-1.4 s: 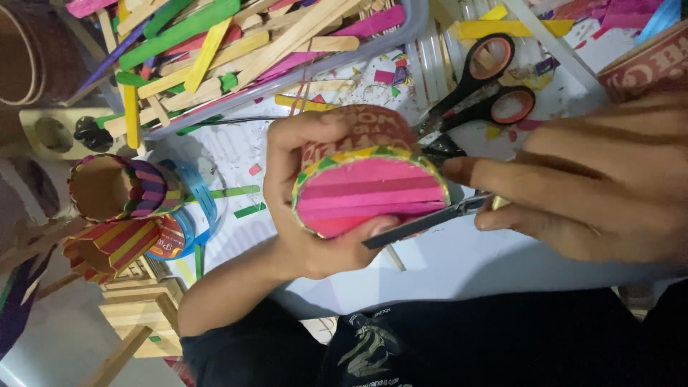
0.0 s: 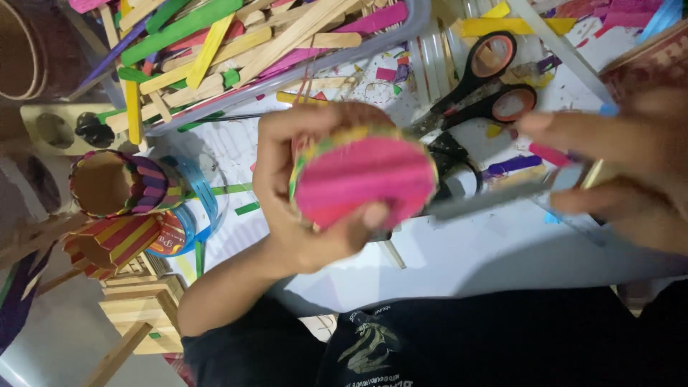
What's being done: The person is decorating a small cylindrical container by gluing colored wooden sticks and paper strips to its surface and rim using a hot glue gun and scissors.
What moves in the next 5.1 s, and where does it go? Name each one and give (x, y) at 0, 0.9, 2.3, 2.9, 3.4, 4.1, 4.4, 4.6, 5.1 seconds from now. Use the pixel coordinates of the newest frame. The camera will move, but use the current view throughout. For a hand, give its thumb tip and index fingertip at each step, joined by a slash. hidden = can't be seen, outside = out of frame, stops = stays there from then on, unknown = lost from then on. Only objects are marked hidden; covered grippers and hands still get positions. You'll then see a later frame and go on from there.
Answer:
red paper cup with pink stick base: (360, 172) (389, 155) (446, 200) (437, 196) (444, 202) (438, 197) (420, 207) (416, 215) (411, 215)
yellow utility knife: (570, 181) (559, 121) (595, 136) (622, 135) (600, 172) (619, 165) (595, 152) (539, 193) (514, 188)
left hand: (378, 213)/(332, 128) (398, 212)/(365, 154) (460, 289)/(443, 125) (472, 255)/(444, 139) (471, 241)/(459, 150) (464, 242)/(440, 142) (459, 254)/(407, 170) (456, 242)/(397, 201) (451, 232)/(380, 220)
right hand: (571, 185)/(536, 108) (530, 129)/(492, 88) (477, 144)/(477, 135) (500, 132)/(494, 118) (483, 163)/(495, 133) (521, 160)/(516, 108) (565, 183)/(519, 107) (534, 215)/(499, 112) (513, 212)/(478, 130)

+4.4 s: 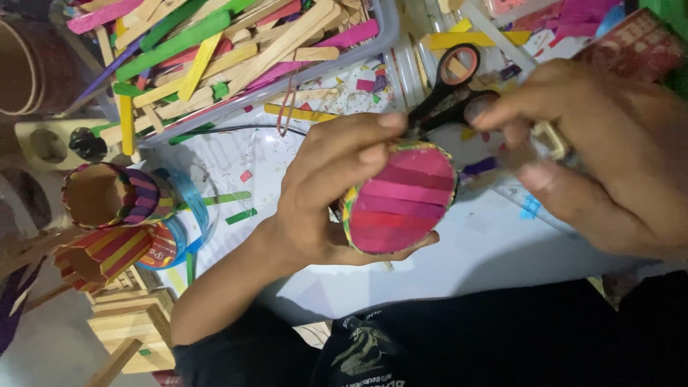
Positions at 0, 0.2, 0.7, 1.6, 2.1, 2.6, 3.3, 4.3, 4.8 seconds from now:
red paper cup with pink stick base: (398, 196) (394, 201) (390, 203) (405, 218) (402, 191) (394, 184) (389, 177) stops
yellow utility knife: (548, 140) (506, 181) (484, 178) (496, 193) (496, 192) (496, 190) (487, 186) hidden hidden
left hand: (439, 242)/(382, 157) (433, 228)/(372, 184) (429, 221)/(359, 204) (430, 270)/(389, 182) (389, 260)/(418, 143) (401, 218)/(405, 139) (393, 221)/(403, 144) (398, 226)/(404, 142) (398, 230)/(405, 148)
right hand: (525, 168)/(482, 104) (505, 203)/(466, 110) (486, 202)/(449, 127) (492, 210)/(458, 133) unknown

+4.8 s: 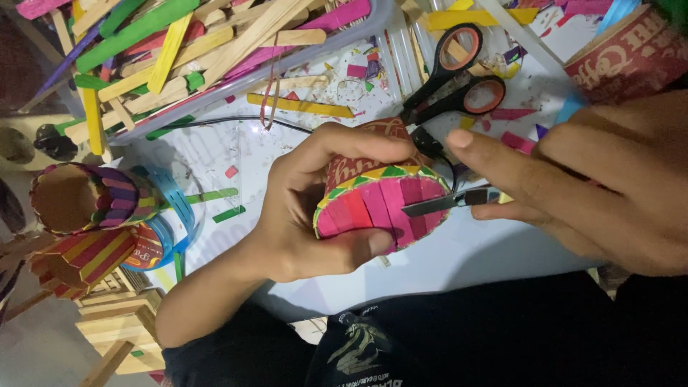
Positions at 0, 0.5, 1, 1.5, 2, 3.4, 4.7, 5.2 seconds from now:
red paper cup with pink stick base: (378, 188) (380, 190) (370, 191) (376, 184) (381, 177) (424, 194) (347, 214) (375, 170)
yellow utility knife: hidden (483, 197) (484, 194) (506, 181) (558, 127) (526, 134) (634, 16) (628, 56)
left hand: (392, 240)/(398, 151) (393, 242)/(396, 153) (380, 235)/(392, 151) (389, 227)/(393, 136) (398, 218)/(391, 131) (435, 226)/(420, 133) (305, 272)/(338, 101) (388, 240)/(333, 147)

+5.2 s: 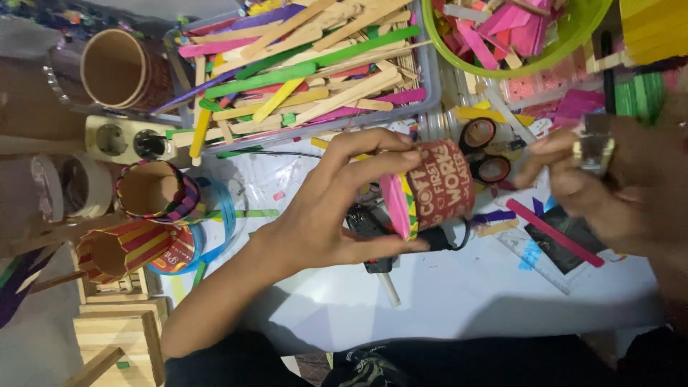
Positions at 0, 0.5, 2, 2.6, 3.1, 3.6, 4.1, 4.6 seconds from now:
red paper cup with pink stick base: (428, 188) (459, 182) (442, 176) stops
yellow utility knife: (593, 148) (537, 180) (545, 192) (540, 191) (536, 193) (541, 190) (538, 184) (542, 178)
left hand: (424, 249)/(410, 163) (433, 232)/(416, 153) (423, 218)/(429, 205) (430, 217)/(425, 201) (431, 211)/(426, 201) (431, 215)/(424, 203) (427, 219)/(426, 205) (430, 214)/(424, 206)
right hand: (546, 175)/(533, 158) (493, 204)/(499, 174) (488, 197)/(495, 187) (484, 201)/(493, 190) (481, 200)/(491, 190) (481, 194)/(494, 188) (482, 195)/(495, 184) (483, 190)/(494, 180)

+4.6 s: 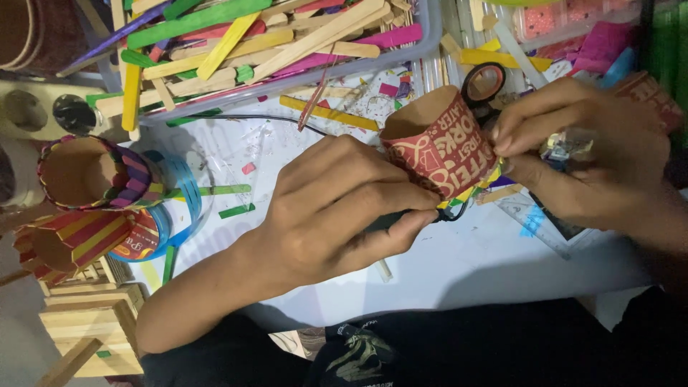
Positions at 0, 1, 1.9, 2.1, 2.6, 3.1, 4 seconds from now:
red paper cup with pink stick base: (441, 148) (446, 162) (379, 150) (379, 154) (275, 109) (339, 148) (348, 147)
yellow utility knife: (568, 146) (556, 124) (504, 77) stops
black hot glue gun: (378, 220) (378, 220) (378, 220) (353, 232) (472, 241) (548, 203) (535, 222)
left hand: (432, 204)/(425, 194) (409, 219)/(419, 205) (361, 211)/(369, 195) (349, 216)/(365, 195) (259, 166)/(279, 161) (314, 178)/(334, 185) (321, 178)/(342, 193)
right hand: (491, 160)/(506, 148) (494, 152)/(503, 136) (393, 242)/(377, 206) (387, 223)/(375, 201) (517, 217)/(474, 193) (557, 201)/(512, 207) (551, 240)/(507, 222)

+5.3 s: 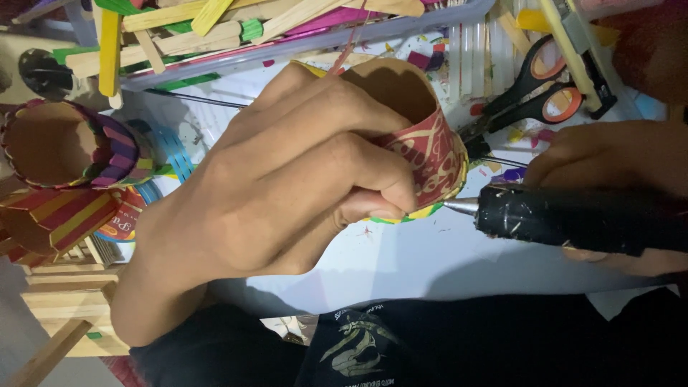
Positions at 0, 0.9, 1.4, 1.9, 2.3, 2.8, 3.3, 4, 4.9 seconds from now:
red paper cup with pink stick base: (411, 140) (409, 139) (410, 143) (409, 141) (410, 142) (396, 132) (276, 60) (477, 169) (492, 149)
black hot glue gun: (575, 218) (578, 213) (578, 211) (581, 212) (572, 211) (595, 197) (401, 241) (429, 243) (429, 243)
left hand: (378, 178)/(392, 201) (375, 187)/(390, 201) (380, 179)/(393, 202) (387, 180)/(397, 197) (386, 187)/(398, 199) (371, 179)/(387, 182) (272, 109)/(278, 134) (446, 214)/(457, 229) (497, 220)/(492, 194)
right hand: (559, 240)/(530, 205) (557, 253)/(535, 212) (557, 254)/(532, 208) (554, 252)/(532, 206) (546, 245)/(527, 196) (550, 216)/(542, 189) (443, 255)/(401, 203) (516, 206)/(526, 166) (525, 207)/(536, 175)

